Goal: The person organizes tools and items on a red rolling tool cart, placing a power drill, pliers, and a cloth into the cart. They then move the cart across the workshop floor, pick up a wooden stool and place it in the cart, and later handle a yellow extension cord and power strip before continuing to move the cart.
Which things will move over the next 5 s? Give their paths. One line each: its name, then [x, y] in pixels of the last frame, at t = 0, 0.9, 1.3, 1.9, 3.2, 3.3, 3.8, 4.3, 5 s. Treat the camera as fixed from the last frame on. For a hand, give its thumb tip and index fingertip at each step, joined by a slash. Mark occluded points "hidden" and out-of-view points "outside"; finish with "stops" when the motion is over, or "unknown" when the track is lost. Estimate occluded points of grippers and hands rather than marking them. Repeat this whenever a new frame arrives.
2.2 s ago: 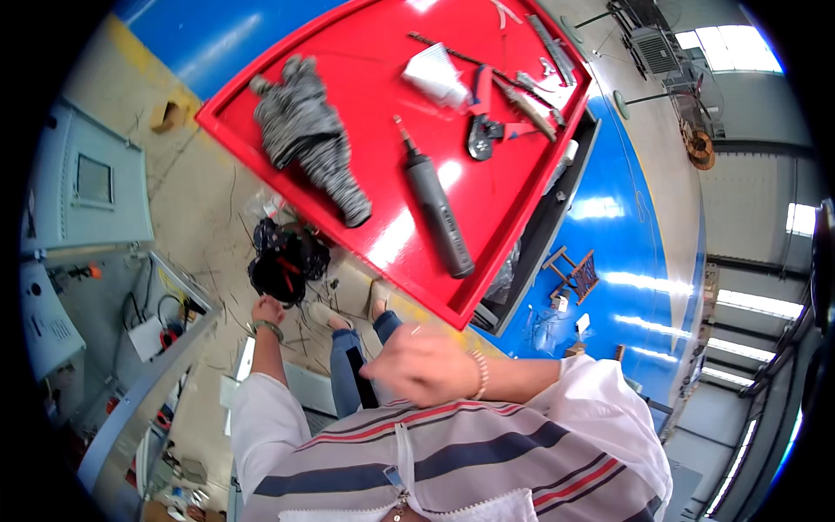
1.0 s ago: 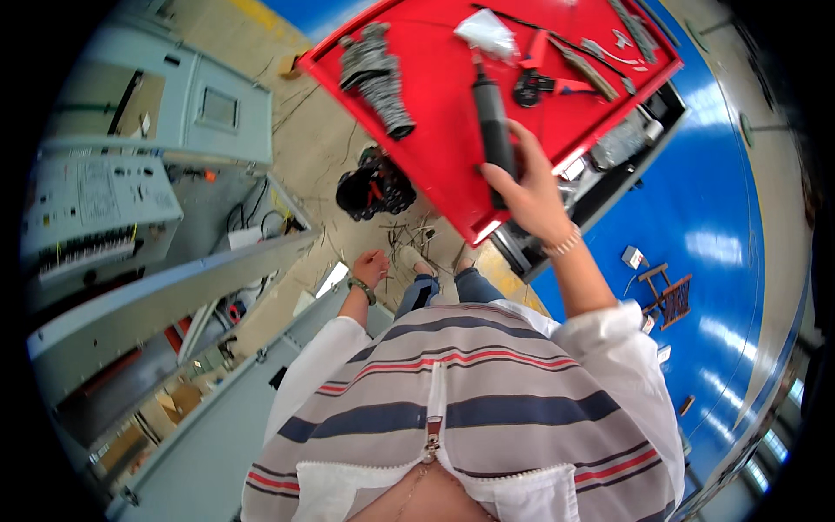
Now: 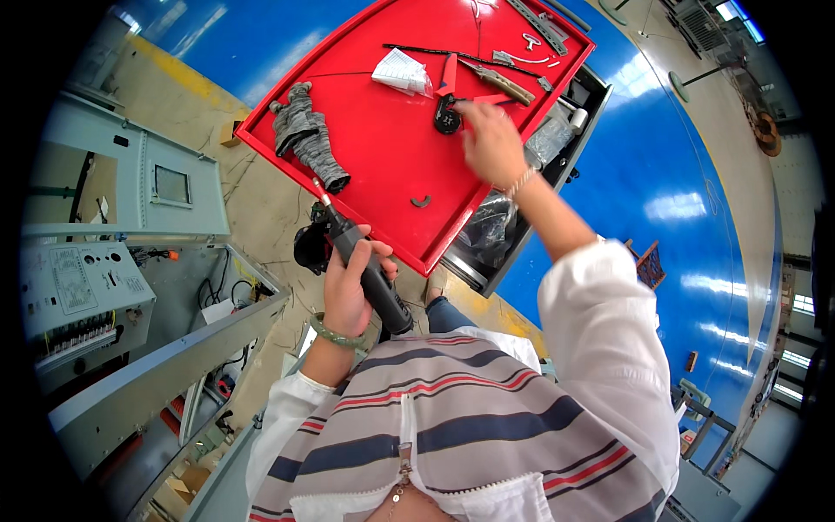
black cordless screwdriver: [368, 271] [390, 152] [393, 166] stops
red and blue crimping pliers: [454, 104] [464, 112] [338, 256] [324, 244] [322, 241] [322, 241] [322, 241] hidden hidden
beige-handled snips: [500, 82] [500, 82] [500, 82] [500, 82] [500, 82] [500, 82] [483, 80] [478, 85] [478, 85]
left hand: [363, 246]/[366, 229] [409, 174]/[395, 136] [336, 277]/[343, 270] [316, 254]/[300, 258] [325, 285]/[318, 285] [332, 288]/[326, 288] [340, 318]/[338, 318] [338, 311]/[336, 310] [340, 292]/[339, 293]
right hand: [463, 130]/[460, 114] [498, 128]/[484, 124] [367, 275]/[355, 255] [334, 263]/[331, 239] [339, 332]/[330, 327] [339, 327]/[330, 321] [495, 102]/[500, 87] [489, 59]/[490, 52] [538, 99]/[539, 97]

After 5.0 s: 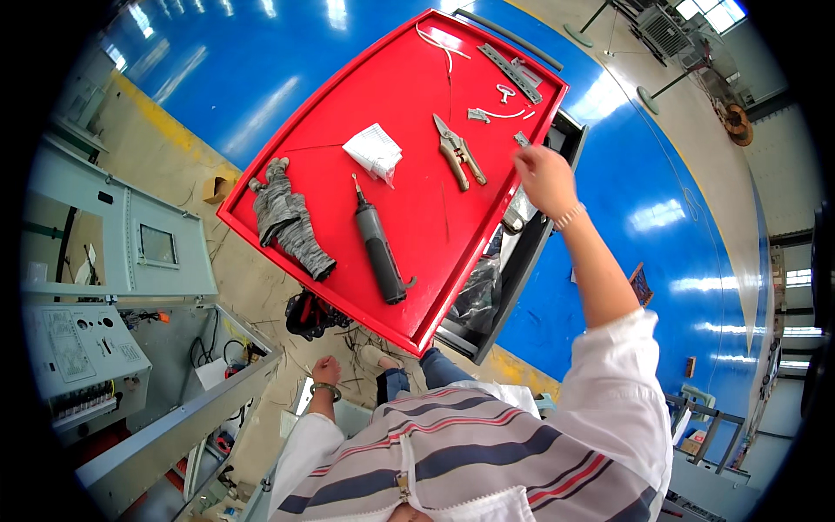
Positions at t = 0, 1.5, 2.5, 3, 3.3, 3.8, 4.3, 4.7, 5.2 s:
clear packet of white parts: [373, 153] [378, 156] [314, 181] [320, 231] [324, 188] [312, 153] stops
thin black cable tie: [445, 217] [445, 217] [445, 217] [445, 217] [445, 217] [445, 217] [427, 214] hidden hidden
left hand: [332, 356]/[331, 356] [373, 163]/[369, 130] [321, 192]/[275, 176] [323, 244]/[277, 216] [329, 204]/[296, 178] [366, 250]/[345, 220] [378, 318]/[357, 295] [387, 311]/[370, 288] [393, 262]/[358, 228]
right hand: [517, 160]/[519, 157] [453, 91]/[451, 88] [344, 135]/[343, 127] [410, 119]/[417, 120] [613, 263]/[619, 261] [463, 218]/[466, 207] [440, 212]/[441, 207] [542, 200]/[540, 197] [550, 258]/[548, 251]

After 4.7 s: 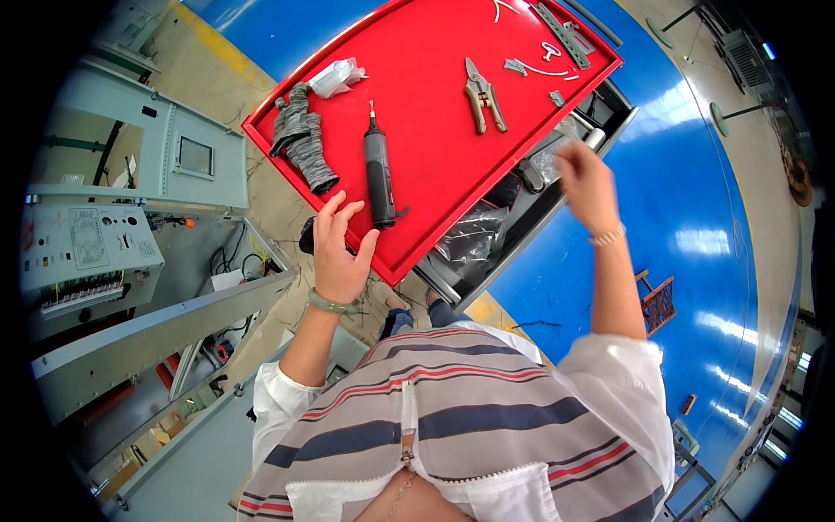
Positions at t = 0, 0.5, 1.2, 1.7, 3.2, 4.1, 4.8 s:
black cordless screwdriver: [378, 174] [380, 159] [297, 292] [340, 246] hidden hidden hidden
dark polka-dot tool bag: [311, 235] [311, 235] [311, 235] [311, 235] [311, 235] [310, 220] [324, 225]
left hand: [373, 233]/[360, 206] [397, 191]/[368, 152] [296, 283]/[303, 275] [344, 234]/[347, 241] [311, 241]/[317, 240] [339, 213]/[335, 192] [360, 255]/[347, 230]
right hand: [561, 160]/[560, 158] [559, 225]/[560, 217] [408, 214]/[416, 204] [423, 214]/[424, 206] [436, 217]/[434, 210] [419, 213]/[421, 206] [413, 215]/[420, 206]

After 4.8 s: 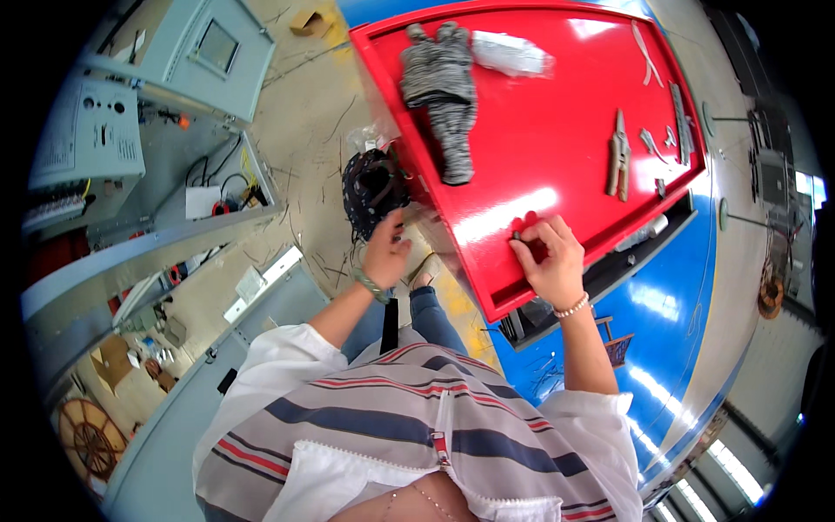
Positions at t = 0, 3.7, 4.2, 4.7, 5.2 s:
left hand: [407, 242]/[400, 208] [708, 213]/[712, 193] [722, 177]/[723, 157] [681, 137]/[677, 110] [681, 140]/[671, 130]
right hand: [520, 243]/[533, 239] [765, 263]/[762, 257] [763, 236]/[761, 234] [752, 166]/[752, 164] [706, 92]/[704, 85]

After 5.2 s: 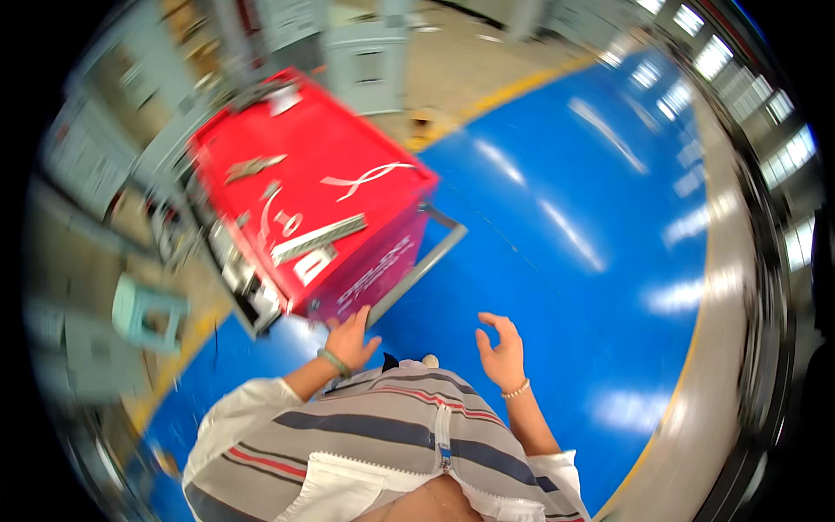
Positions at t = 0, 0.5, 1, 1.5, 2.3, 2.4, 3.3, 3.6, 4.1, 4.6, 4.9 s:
red rolling tool cart: [320, 202] [312, 198] [313, 196] [312, 189] [327, 198] [327, 198] [320, 207] [307, 228] stops
gray cart drawer: [215, 254] [215, 254] [215, 254] [215, 254] [243, 286] [244, 264] [258, 245] stops
left hand: [376, 340]/[366, 308] [368, 316]/[354, 311] [385, 333]/[366, 326] [307, 314]/[289, 302] [244, 281]/[253, 288] [242, 262]/[257, 268] [291, 461]/[285, 460] [286, 476]/[290, 477] [200, 451]/[204, 451] [224, 473]/[227, 473] [210, 463]/[215, 463]
right hand: [481, 336]/[484, 321] [427, 258]/[422, 239] [445, 261]/[448, 253] [439, 230]/[448, 225] [439, 220]/[448, 214] [440, 212]/[449, 206] [391, 174]/[412, 154] [218, 234]/[217, 214] [226, 345]/[227, 338] [178, 315]/[183, 314] [149, 342]/[154, 341]

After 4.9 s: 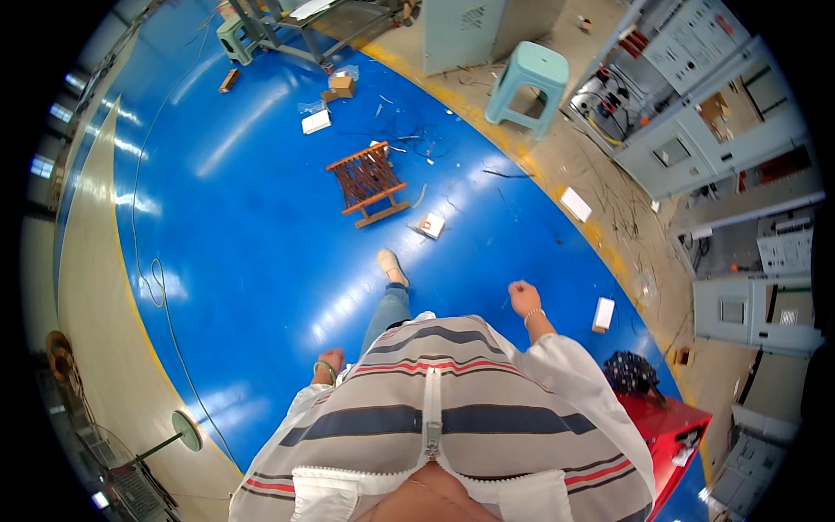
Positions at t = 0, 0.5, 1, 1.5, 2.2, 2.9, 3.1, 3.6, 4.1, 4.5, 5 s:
wooden folding stool: [368, 183] [368, 183] [368, 183] [361, 179] [437, 158] [512, 412] [508, 459] [476, 508] [491, 470] [531, 445] [535, 445]
left hand: [342, 351]/[345, 358] [329, 216]/[330, 223] [369, 214]/[361, 227] [360, 184]/[366, 189] [417, 142]/[414, 144] [504, 430]/[505, 423] [480, 477]/[486, 469] [470, 510]/[487, 506] [502, 365]/[505, 356] [481, 376]/[477, 370] [474, 371]/[470, 367]
right hand: [510, 285]/[511, 287] [508, 286]/[510, 289] [514, 242]/[516, 248] [534, 276]/[535, 281] [483, 210]/[509, 225] [444, 412]/[483, 440] [439, 453]/[467, 492] [455, 512]/outside [477, 488]/[473, 488] [514, 465]/[512, 464] [543, 460]/[541, 461]

